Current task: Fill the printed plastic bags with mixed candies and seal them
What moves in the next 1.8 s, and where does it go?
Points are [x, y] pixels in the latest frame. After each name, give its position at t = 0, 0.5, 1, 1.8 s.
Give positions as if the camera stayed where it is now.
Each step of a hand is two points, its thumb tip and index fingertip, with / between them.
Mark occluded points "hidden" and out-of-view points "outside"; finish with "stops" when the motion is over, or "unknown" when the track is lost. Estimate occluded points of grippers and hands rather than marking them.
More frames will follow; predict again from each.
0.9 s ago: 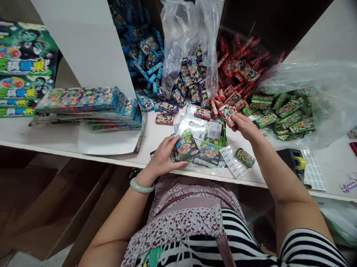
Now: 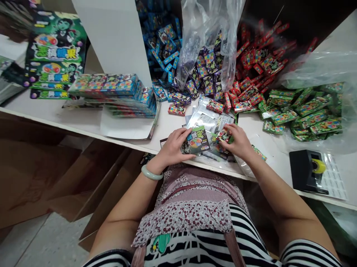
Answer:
black and green printed candy packet: [196, 140] [200, 145] [201, 147] [202, 147]
small red candy pack: [225, 136] [221, 149] [221, 146] [222, 146]
left hand: [195, 156]/[193, 128] [197, 159]/[198, 131] [198, 163]/[200, 134] [201, 163]/[202, 133]
right hand: [220, 142]/[221, 126] [223, 160]/[212, 145] [222, 156]/[214, 141] [217, 157]/[209, 136]

